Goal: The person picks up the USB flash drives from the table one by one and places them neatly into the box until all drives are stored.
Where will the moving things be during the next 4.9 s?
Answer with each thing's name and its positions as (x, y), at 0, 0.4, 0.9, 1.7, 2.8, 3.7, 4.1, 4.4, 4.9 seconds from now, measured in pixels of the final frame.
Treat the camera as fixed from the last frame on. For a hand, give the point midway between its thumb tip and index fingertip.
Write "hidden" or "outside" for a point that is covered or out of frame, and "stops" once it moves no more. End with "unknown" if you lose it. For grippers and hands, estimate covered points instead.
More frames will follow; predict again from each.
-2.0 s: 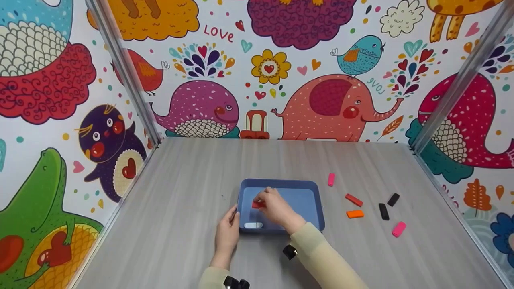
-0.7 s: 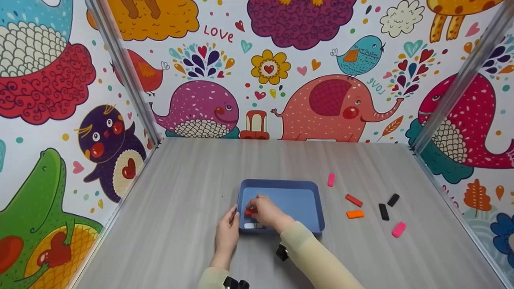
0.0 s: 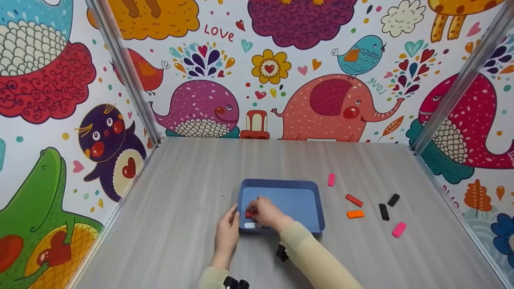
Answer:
right hand: (250, 218) (249, 218) (249, 219) (250, 218) (263, 215) (274, 212) (279, 211) (284, 211) (293, 211)

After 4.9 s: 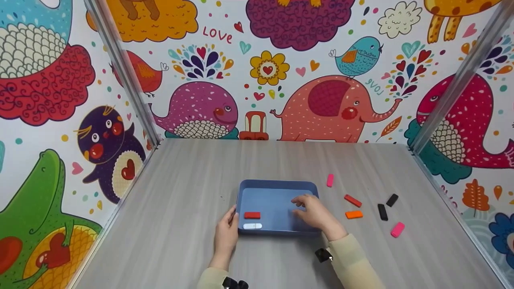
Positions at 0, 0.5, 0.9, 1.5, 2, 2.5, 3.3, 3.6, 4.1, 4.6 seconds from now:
right hand: (292, 211) (305, 212) (313, 213) (329, 214) (340, 216) (355, 217) (384, 220) (396, 231) stops

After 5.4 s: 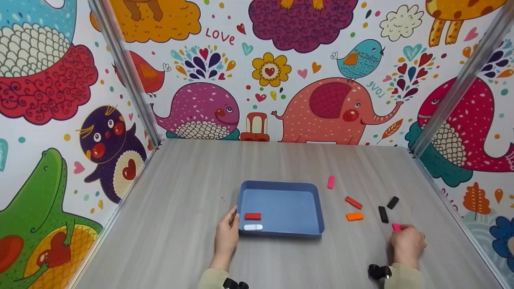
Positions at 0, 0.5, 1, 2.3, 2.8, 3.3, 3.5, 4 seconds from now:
pink USB flash drive: (398, 229) (397, 228) (393, 226) (367, 213) (355, 210) (344, 206) (340, 204) (329, 201)
right hand: (399, 234) (398, 232) (395, 230) (367, 218) (355, 214) (345, 210) (340, 209) (330, 205)

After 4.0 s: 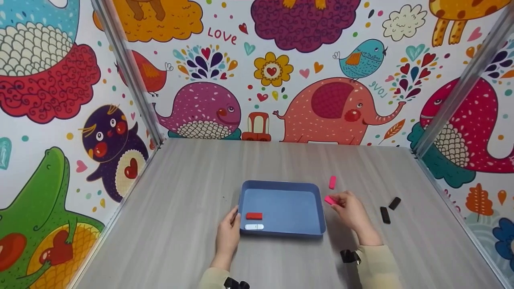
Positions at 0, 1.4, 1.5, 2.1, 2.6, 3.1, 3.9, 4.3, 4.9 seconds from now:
pink USB flash drive: (331, 201) (300, 195) (297, 194) (286, 194) (277, 194) (266, 196) (255, 199) (252, 201) (254, 204)
right hand: (331, 205) (299, 200) (297, 200) (286, 199) (276, 199) (266, 200) (254, 203) stops

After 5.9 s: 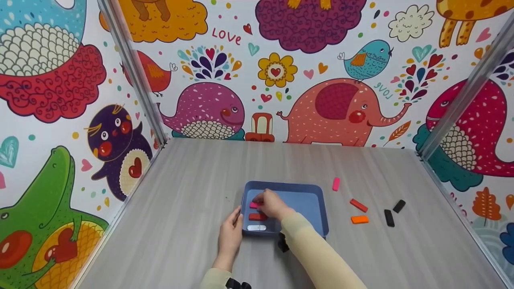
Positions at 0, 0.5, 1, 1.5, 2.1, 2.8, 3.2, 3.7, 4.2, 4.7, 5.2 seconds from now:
right hand: (255, 208) (259, 208) (264, 210) (269, 210) (276, 209) (286, 211) (292, 211) (298, 212) (308, 211) (321, 210) (335, 207)

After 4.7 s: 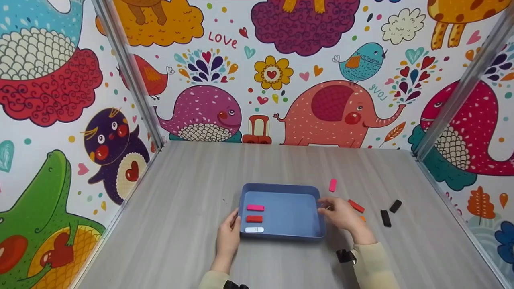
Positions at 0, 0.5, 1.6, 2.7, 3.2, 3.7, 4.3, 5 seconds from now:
black USB flash drive: (385, 218) (385, 218) hidden (385, 215) (384, 214) (383, 214) (381, 211) (370, 205)
right hand: (318, 211) (332, 208) (369, 209) (386, 218) (385, 218) (385, 218) (383, 215) (370, 209)

